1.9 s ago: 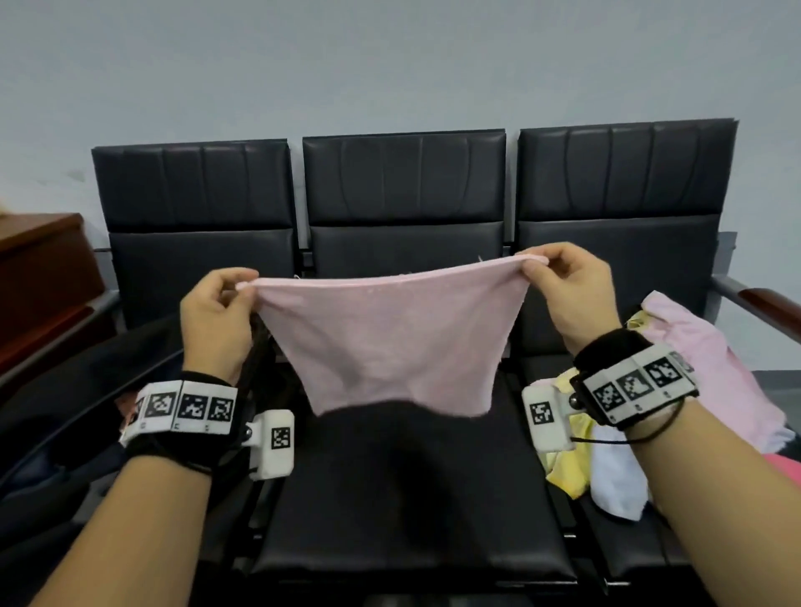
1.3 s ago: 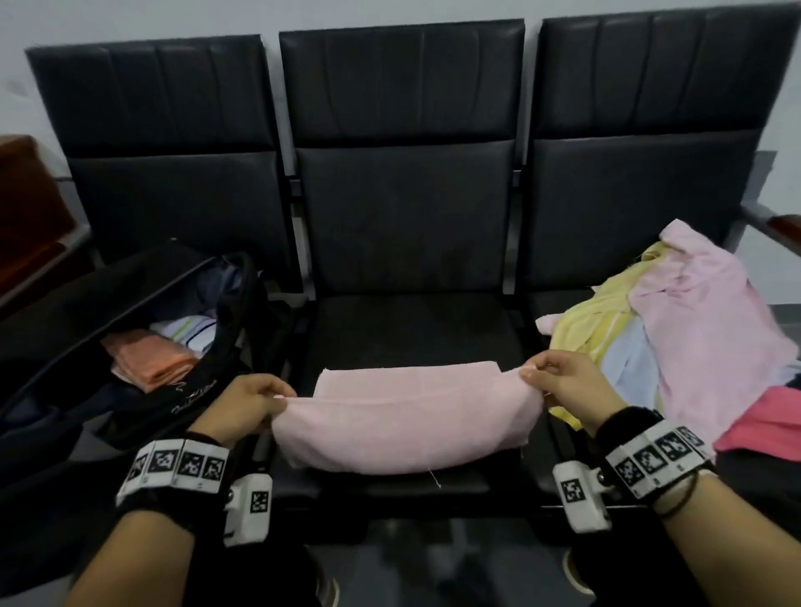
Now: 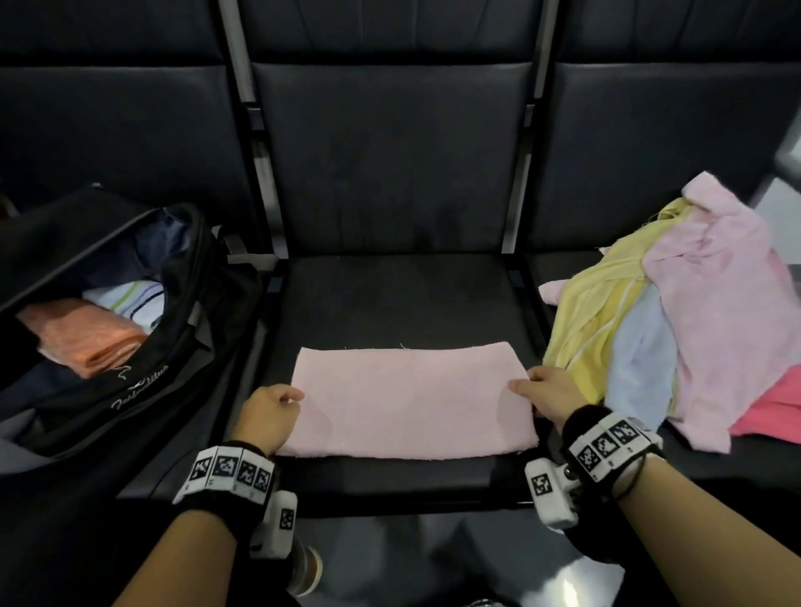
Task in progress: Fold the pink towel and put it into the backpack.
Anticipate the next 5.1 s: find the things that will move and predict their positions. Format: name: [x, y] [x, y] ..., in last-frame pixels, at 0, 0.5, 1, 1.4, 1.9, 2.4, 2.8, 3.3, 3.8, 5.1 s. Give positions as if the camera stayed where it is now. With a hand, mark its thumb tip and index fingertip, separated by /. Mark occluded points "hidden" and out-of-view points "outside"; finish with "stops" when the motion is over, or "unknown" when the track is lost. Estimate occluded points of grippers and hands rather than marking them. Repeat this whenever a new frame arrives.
small pink towel: [409, 402] [395, 412] [365, 409] [369, 410] [372, 394] [371, 395] [377, 396] [406, 415] [403, 414] [297, 389]
left hand: [288, 407]/[302, 399] [335, 395]/[344, 394] [344, 399]/[342, 394] [323, 420]/[325, 392] [395, 458]/[379, 422] [361, 425]/[366, 426] [344, 429]/[355, 421] [356, 411]/[347, 417] [353, 395]/[339, 412] [322, 351]/[321, 334]
right hand: [512, 387]/[527, 394] [459, 365]/[447, 352] [395, 394]/[388, 377] [412, 439]/[397, 424] [416, 444]/[392, 433] [421, 445]/[399, 426] [430, 404]/[422, 401] [449, 395]/[453, 393] [443, 399]/[448, 375] [332, 350]/[339, 298]

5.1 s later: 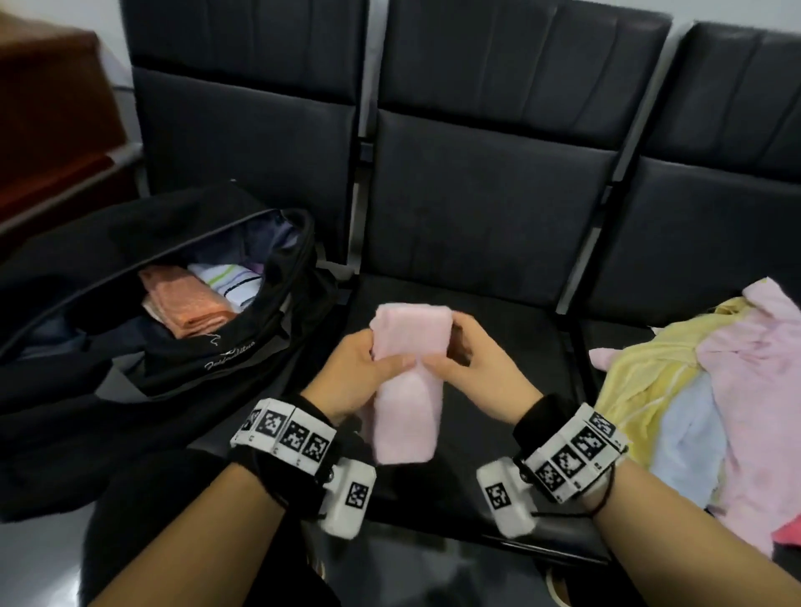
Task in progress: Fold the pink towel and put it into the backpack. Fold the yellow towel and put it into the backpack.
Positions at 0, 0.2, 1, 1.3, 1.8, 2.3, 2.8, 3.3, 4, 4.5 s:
small pink towel: [408, 382] [322, 333] [134, 324] [141, 330] [133, 324] stops
light yellow towel: [651, 363] [651, 363] [651, 363] [651, 363] [651, 363] [651, 363] [653, 369] [702, 316] [546, 372] [451, 384]
left hand: [411, 358]/[410, 343] [312, 309]/[317, 304] [113, 324]/[108, 322] [123, 335]/[124, 323] [311, 303]/[324, 295] [594, 393]/[605, 391] [613, 415]/[609, 414] [735, 278]/[725, 294] [574, 316]/[563, 312] [387, 336]/[394, 338]
right hand: [424, 359]/[433, 316] [342, 371]/[343, 343] [149, 320]/[151, 310] [161, 347]/[161, 330] [373, 324]/[364, 319] [658, 421]/[642, 397] [663, 441]/[649, 427] [725, 365]/[754, 333] [621, 329]/[632, 328] [469, 381]/[462, 375]

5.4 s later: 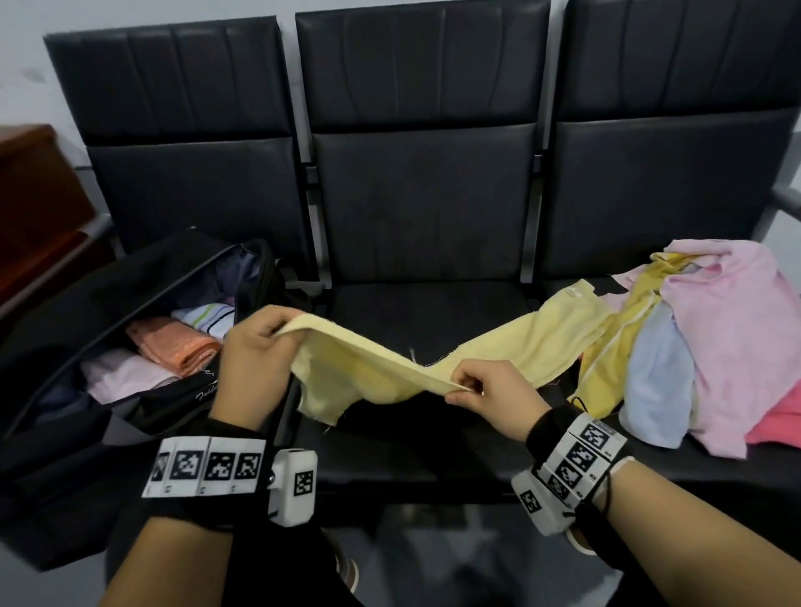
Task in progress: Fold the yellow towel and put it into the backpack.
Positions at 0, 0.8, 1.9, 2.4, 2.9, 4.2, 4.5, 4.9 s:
light yellow towel: [419, 369] [435, 402] [419, 380] [426, 420] [422, 422] [386, 390] [377, 373] [402, 329]
left hand: [300, 332]/[315, 325] [428, 380]/[439, 366] [387, 313]/[395, 305] [418, 357]/[423, 342] [418, 365]/[431, 351] [289, 306]/[298, 288] [255, 287]/[264, 270] [217, 263]/[231, 249]
right hand: [444, 397]/[461, 395] [424, 367]/[426, 382] [479, 346]/[455, 339] [422, 375]/[429, 380] [422, 356]/[435, 371] [506, 378]/[498, 379] [512, 328]/[516, 327] [551, 250]/[552, 238]

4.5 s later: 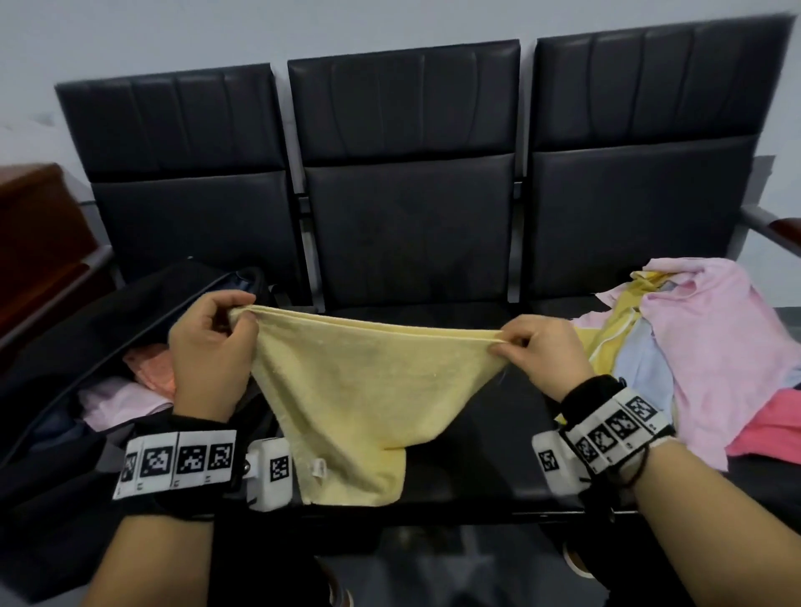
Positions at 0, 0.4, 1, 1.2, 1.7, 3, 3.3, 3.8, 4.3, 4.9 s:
light yellow towel: [363, 394] [384, 351] [392, 362] [392, 281] [409, 404] [414, 415] [412, 414] [439, 424] [387, 422] [388, 422]
left hand: [245, 315]/[254, 299] [210, 294]/[222, 280] [250, 273]/[258, 266] [235, 244]/[242, 231] [293, 415]/[299, 404] [322, 395]/[322, 385] [320, 419]/[330, 412] [342, 426]/[354, 421] [347, 413]/[356, 417] [350, 439]/[349, 418]
right hand: [491, 347]/[495, 347] [519, 274]/[518, 263] [511, 245]/[507, 246] [526, 206]/[517, 202] [521, 391]/[521, 398] [498, 375]/[503, 370] [493, 400]/[503, 408] [514, 402]/[505, 400] [372, 410]/[373, 395] [406, 452]/[393, 440]

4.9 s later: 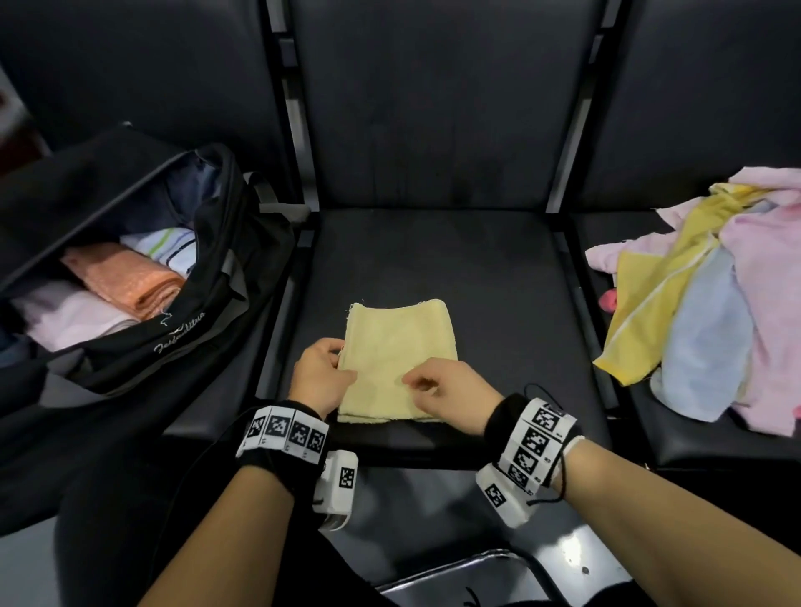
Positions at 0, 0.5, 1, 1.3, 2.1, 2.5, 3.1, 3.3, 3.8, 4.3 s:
light yellow towel: [398, 359] [398, 348] [399, 351] [399, 350] [425, 364] [423, 354] [425, 374] [425, 379] [360, 386] [164, 303]
left hand: [351, 375]/[350, 350] [404, 406]/[407, 382] [380, 378]/[392, 377] [378, 384]/[391, 378] [385, 363]/[379, 362] [379, 333]/[372, 345] [379, 349]/[378, 340] [379, 366]/[376, 350] [389, 385]/[386, 349] [179, 283]/[172, 256]
right hand: [419, 397]/[404, 381] [437, 415]/[415, 394] [440, 399]/[419, 379] [446, 395]/[428, 378] [470, 355]/[476, 350] [464, 327]/[466, 316] [458, 350]/[465, 346] [457, 350]/[464, 344] [357, 350]/[348, 335] [175, 310]/[171, 267]

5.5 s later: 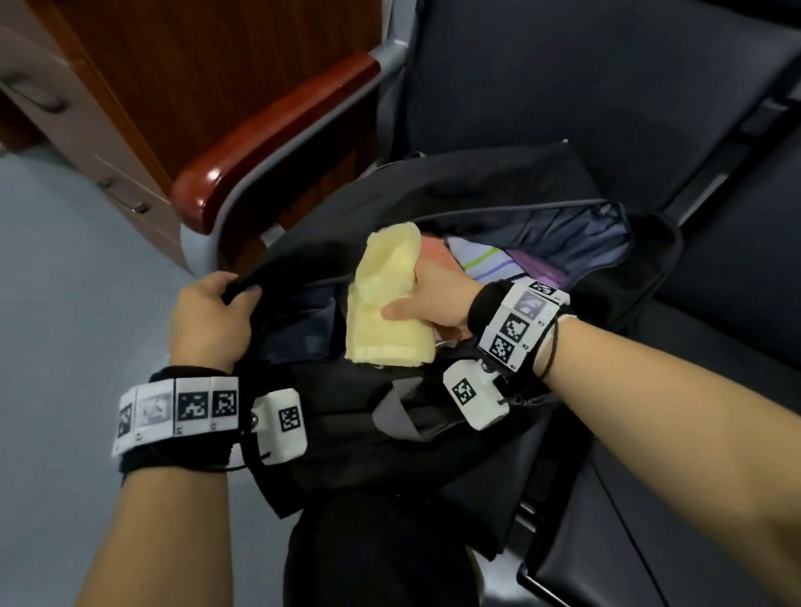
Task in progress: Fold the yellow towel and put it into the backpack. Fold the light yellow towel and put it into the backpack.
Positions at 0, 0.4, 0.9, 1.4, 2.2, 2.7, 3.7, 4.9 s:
light yellow towel: [388, 300] [321, 314] [326, 339] [347, 332] stops
black backpack: [419, 319] [412, 305] [412, 302] [420, 310] [393, 280] stops
left hand: [254, 287]/[251, 284] [205, 191]/[216, 190] [221, 185]/[229, 182] [274, 213]/[272, 196] outside outside outside outside
right hand: [383, 313]/[387, 284] [325, 328]/[323, 292] [346, 371]/[313, 311] [373, 334]/[374, 298] outside outside outside outside

